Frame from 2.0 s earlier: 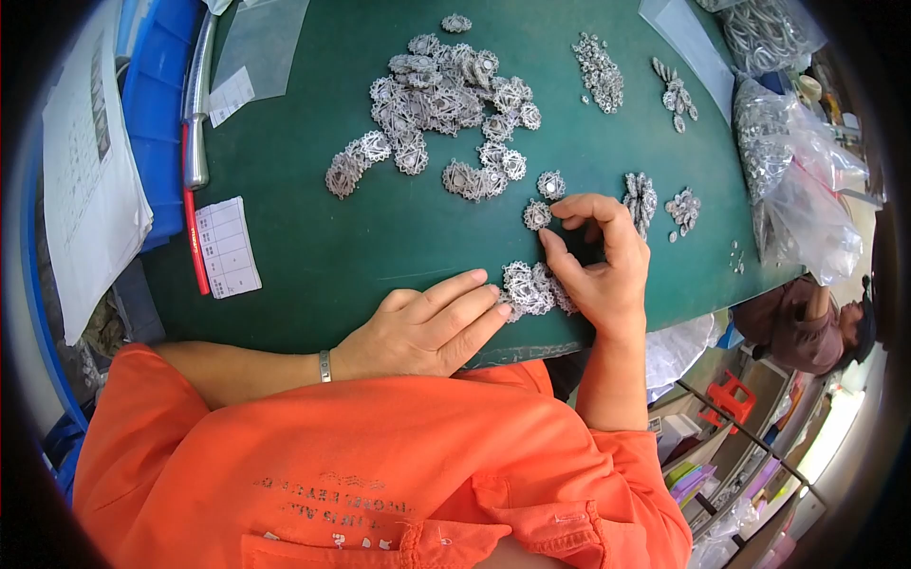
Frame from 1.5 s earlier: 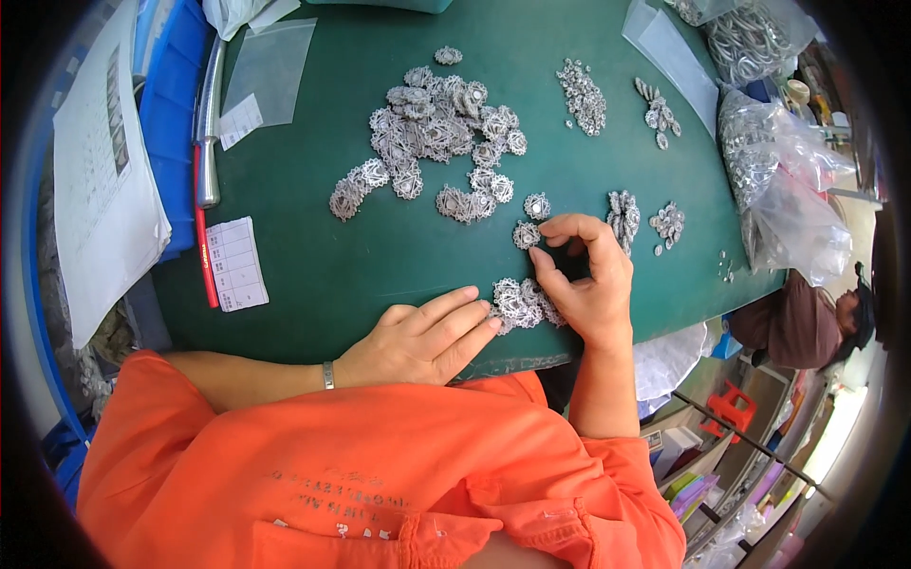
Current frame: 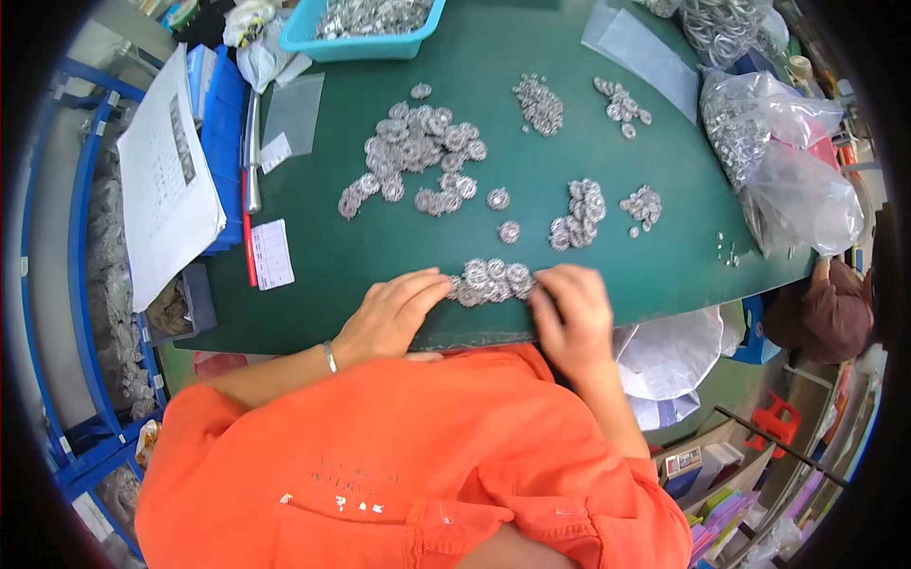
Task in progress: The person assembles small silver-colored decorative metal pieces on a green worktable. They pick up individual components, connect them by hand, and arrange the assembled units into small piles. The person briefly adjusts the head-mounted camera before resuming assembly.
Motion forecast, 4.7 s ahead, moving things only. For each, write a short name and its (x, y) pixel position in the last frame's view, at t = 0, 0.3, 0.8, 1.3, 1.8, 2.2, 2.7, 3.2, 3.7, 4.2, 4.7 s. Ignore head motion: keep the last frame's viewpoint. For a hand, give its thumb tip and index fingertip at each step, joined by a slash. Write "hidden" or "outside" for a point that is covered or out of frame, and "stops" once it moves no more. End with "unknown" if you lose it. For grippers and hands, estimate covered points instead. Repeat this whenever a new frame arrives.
silver filigree round piece: (508, 232) (508, 232) (508, 232) (508, 232) (519, 214) (527, 215) (536, 216) stops
small pile of silver filigree pieces: (579, 216) (580, 212) (545, 267) (540, 274) stops
left hand: (437, 356)/(448, 288) (434, 335)/(445, 282) (445, 322)/(456, 271) (443, 314)/(449, 269) (438, 320)/(437, 278) (432, 311)/(435, 280) stops
right hand: (542, 289)/(546, 273) (565, 238)/(580, 207) (535, 273)/(535, 250) (553, 265)/(550, 240) (526, 217)/(532, 211) (514, 207)/(506, 184) (534, 203)/(536, 167) (527, 203)/(531, 169) (564, 189)/(554, 168) (513, 213)/(512, 202) (501, 254)/(500, 240)

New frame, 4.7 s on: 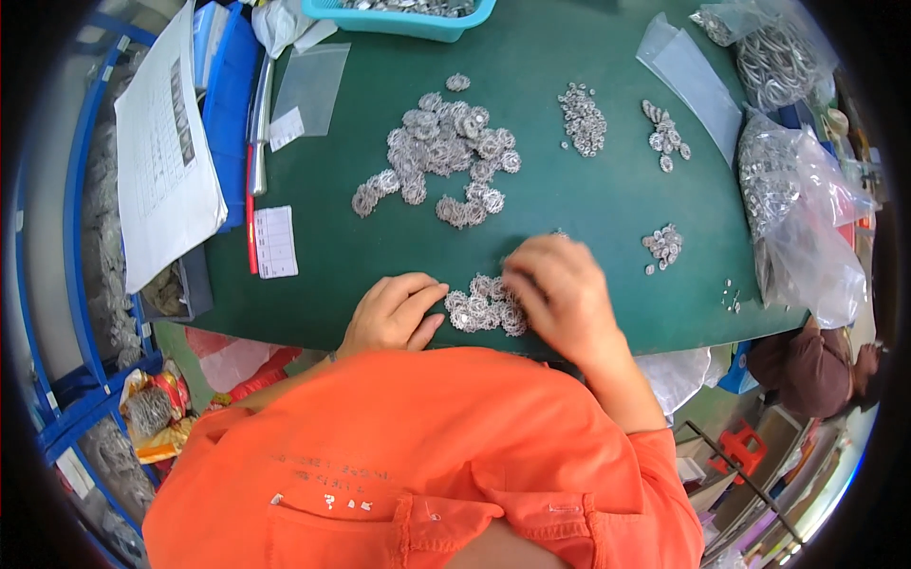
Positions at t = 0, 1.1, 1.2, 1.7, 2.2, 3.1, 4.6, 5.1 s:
right hand: (517, 275)/(519, 263) (591, 236)/(588, 218) (579, 240)/(586, 218) (594, 246)/(591, 212) (561, 247)/(575, 217) (538, 273)/(533, 255) (586, 196)/(583, 184) (543, 233)/(553, 191)

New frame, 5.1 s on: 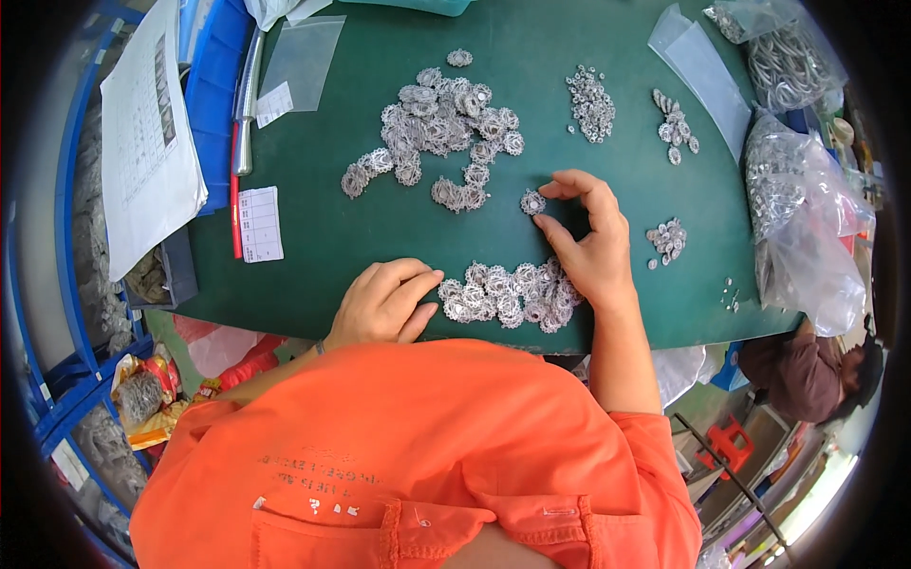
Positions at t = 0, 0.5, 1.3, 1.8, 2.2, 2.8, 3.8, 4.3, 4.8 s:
silver filigree round piece: (532, 203) (534, 203) (525, 212) (520, 263) hidden hidden hidden hidden hidden
silver filigree round piece: (477, 174) (477, 174) (477, 174) (477, 174) (515, 193) (523, 202) (523, 202) hidden hidden
right hand: (542, 220)/(556, 176) (543, 221)/(556, 176) (549, 216)/(549, 203) (536, 267)/(527, 247) (538, 203)/(513, 173) (545, 198)/(537, 186) (594, 181)/(585, 166) (531, 258)/(529, 246) (543, 181)/(537, 168)

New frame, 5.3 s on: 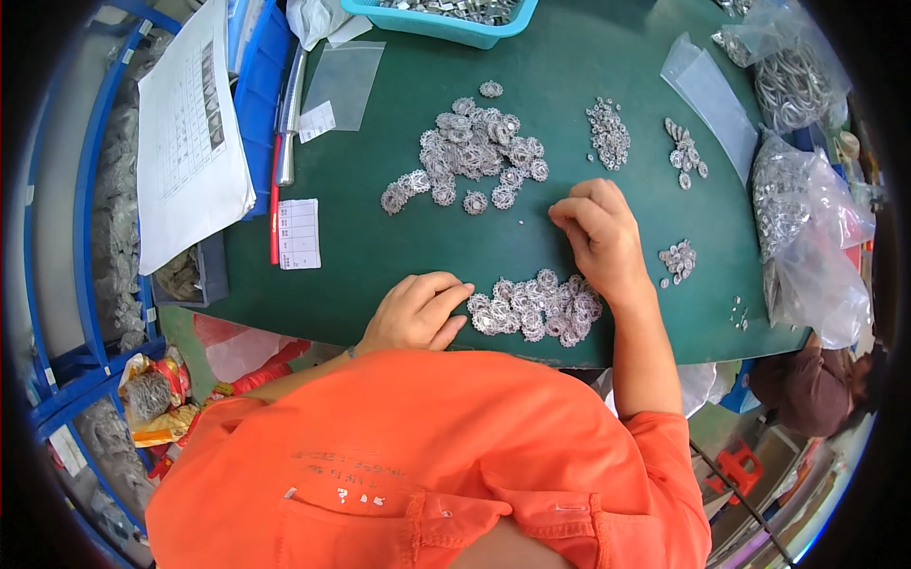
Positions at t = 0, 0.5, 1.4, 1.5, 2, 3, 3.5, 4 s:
silver filigree round piece: (545, 213) (549, 214) (550, 218) (550, 218) (550, 218) (556, 222) (562, 233) hidden
right hand: (559, 223)/(555, 209) (559, 226)/(562, 208) (599, 207)/(591, 199) (598, 207)/(590, 199) (586, 209)/(577, 199) (565, 234)/(564, 219) (562, 241)/(565, 225) (516, 216)/(505, 208)

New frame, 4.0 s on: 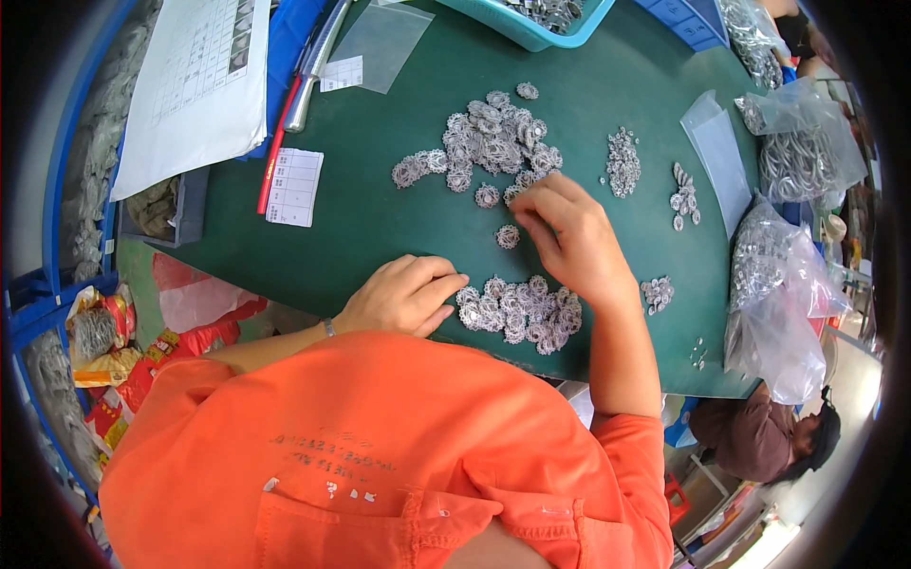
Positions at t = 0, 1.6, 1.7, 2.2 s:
right hand: (523, 219)/(515, 209) (567, 208)/(565, 193) (568, 200)/(568, 183) (582, 206)/(584, 196)

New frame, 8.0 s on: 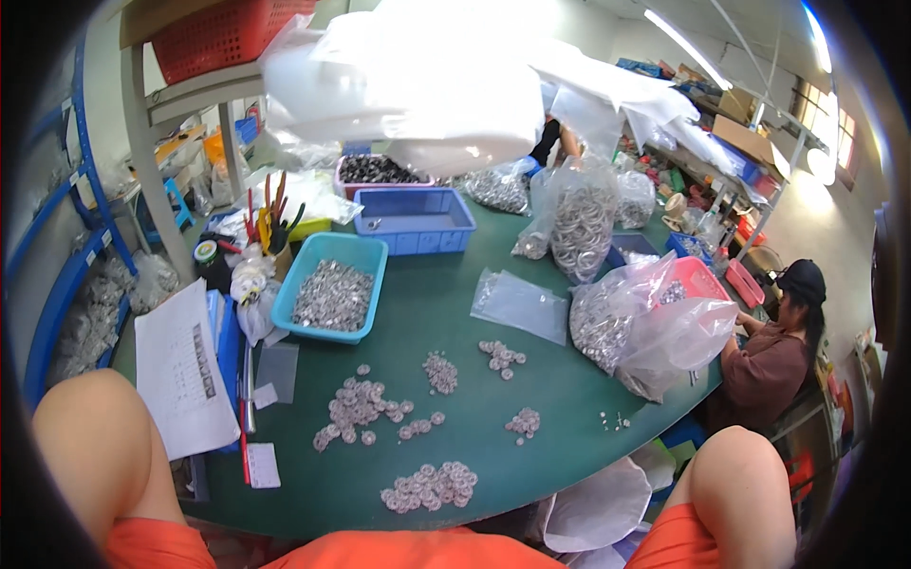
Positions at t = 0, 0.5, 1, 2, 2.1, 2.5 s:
pile of assembled silver pieces: (430, 486) (430, 486) (430, 486) (406, 490) (414, 488) (414, 488)

